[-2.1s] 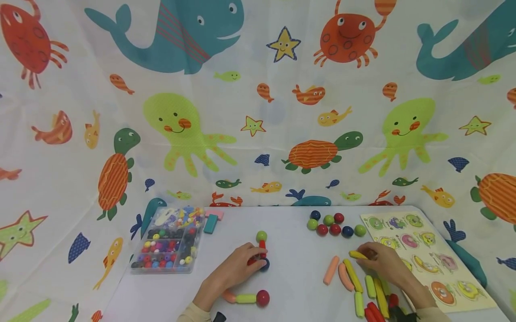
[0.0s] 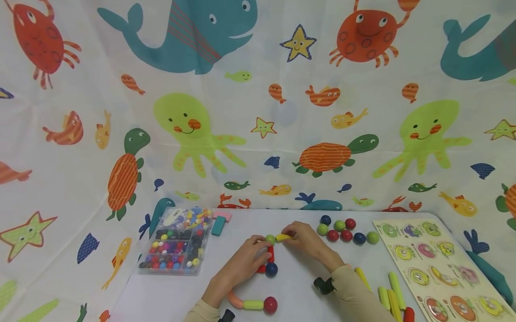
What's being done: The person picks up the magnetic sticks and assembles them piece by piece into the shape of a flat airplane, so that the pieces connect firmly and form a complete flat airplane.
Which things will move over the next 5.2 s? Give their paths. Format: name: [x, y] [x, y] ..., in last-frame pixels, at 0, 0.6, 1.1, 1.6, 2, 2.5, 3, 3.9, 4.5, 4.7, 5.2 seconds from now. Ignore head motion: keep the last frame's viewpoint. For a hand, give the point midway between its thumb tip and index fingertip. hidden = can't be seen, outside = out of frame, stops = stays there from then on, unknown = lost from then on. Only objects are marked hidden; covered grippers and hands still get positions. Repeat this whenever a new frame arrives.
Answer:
green magnetic ball: [373, 237] [373, 237] [373, 237] [373, 238] [373, 238] [375, 238] [375, 236] [325, 237] [305, 243] [302, 244] [298, 243]
left hand: [267, 252] [267, 254] [268, 249] [266, 246] [266, 245] [270, 243] [274, 240] stops
right hand: [278, 240] [279, 240] [302, 232] [344, 230] [369, 232] [369, 239] [369, 235] [319, 239] [299, 244] [296, 246] [292, 244]

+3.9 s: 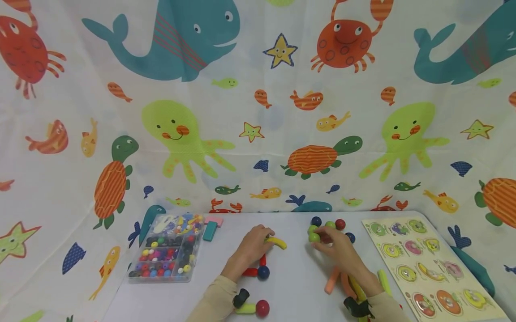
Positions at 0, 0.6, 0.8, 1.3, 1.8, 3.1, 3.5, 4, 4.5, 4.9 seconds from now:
green magnetic ball: [314, 238] [295, 244] [292, 245] [289, 245] stops
long yellow magnetic stick: [357, 288] [357, 288] [357, 288] [357, 288] [357, 288] [354, 282] [354, 278] [357, 266] [350, 260] [326, 265]
left hand: [270, 242] [269, 243] [269, 242] [269, 241] [266, 239] [251, 255] stops
right hand: [309, 240] [290, 246] [287, 248] [283, 246] [288, 244] [347, 281] [347, 277] [352, 265] [346, 258] [322, 260]

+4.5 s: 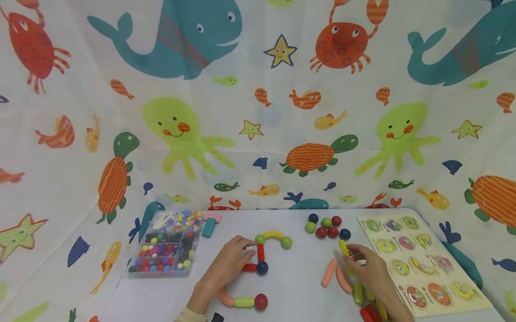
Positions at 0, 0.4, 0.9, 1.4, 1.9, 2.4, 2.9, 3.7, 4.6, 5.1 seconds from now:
long yellow magnetic stick: [346, 255] [323, 259] [302, 263] [291, 262] stops
dark blue magnetic ball: [345, 234] [345, 234] [345, 234] [345, 234] [345, 234] [345, 234] [345, 234] [346, 233] [332, 238] [314, 253]
left hand: [251, 251] [250, 251] [251, 252] [256, 259] [262, 269] [262, 268] [262, 268] [262, 268] [281, 257] [287, 267]
right hand: [342, 253] [319, 255] [297, 260] [287, 260] [283, 256] [292, 250] [336, 226] [341, 233] [325, 238] [310, 253]

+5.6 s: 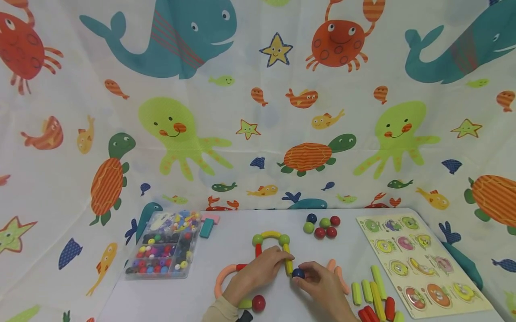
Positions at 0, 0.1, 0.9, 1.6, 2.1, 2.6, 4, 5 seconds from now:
short red magnetic stick: [390, 309] [390, 309] [390, 309] [390, 309] [390, 309] [390, 309] [392, 287] [284, 260]
left hand: [285, 265] [285, 265] [269, 254] [258, 258] [257, 259] [258, 259] [258, 262] [259, 266]
right hand: [291, 275] [290, 277] [298, 272] [354, 261] [374, 271] [386, 286] [384, 287] [277, 263]

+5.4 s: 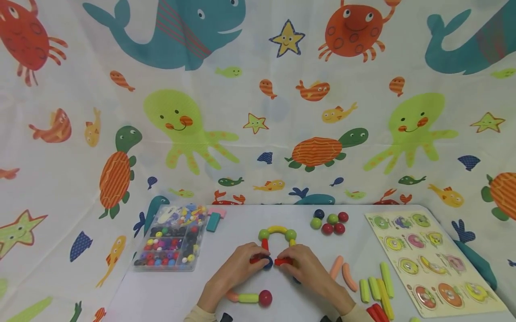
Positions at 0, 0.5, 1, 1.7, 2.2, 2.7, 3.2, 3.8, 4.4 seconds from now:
curved yellow magnetic stick: [277, 229] [277, 229] [277, 229] [276, 227] [275, 226] [274, 225] [274, 225] [269, 216] [264, 206]
green magnetic ball: [290, 234] [290, 234] [290, 234] [289, 229] [288, 226] [287, 226] [287, 226] [282, 217] [275, 206]
long yellow magnetic stick: [293, 244] [293, 244] [295, 254] [294, 248] [292, 245] [291, 244] [291, 244] [285, 233] [278, 221]
dark blue magnetic ball: [297, 279] [298, 278] [299, 276] [299, 268] [297, 264] [296, 263] [296, 263] [289, 252] [282, 237]
short red magnetic stick: [284, 261] [282, 262] [282, 263] [282, 263] [282, 263] [281, 263] [281, 263] [275, 251] [268, 237]
magnetic stick-and-ball airplane assembly: [267, 262] [267, 263] [266, 261] [267, 261] [267, 261] [267, 260] [266, 262] [260, 250] [254, 236]
left hand: [265, 261] [265, 261] [273, 264] [274, 266] [274, 265] [267, 263] [242, 301] [235, 285] [229, 269]
right hand: [274, 265] [273, 265] [292, 265] [293, 270] [291, 266] [290, 265] [290, 266] [284, 253] [278, 241]

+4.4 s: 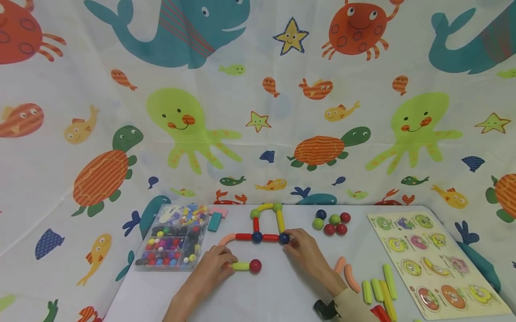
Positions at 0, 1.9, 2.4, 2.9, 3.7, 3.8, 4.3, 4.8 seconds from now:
short red magnetic stick: [383, 314] [387, 316] [373, 293] [302, 274] [259, 280] [258, 280] [254, 284] [253, 283]
left hand: [231, 269] [240, 271] [241, 271] [245, 271] stops
right hand: [280, 242] [379, 317] [368, 297] [299, 277] [254, 284] [253, 284] [249, 287] [248, 284]

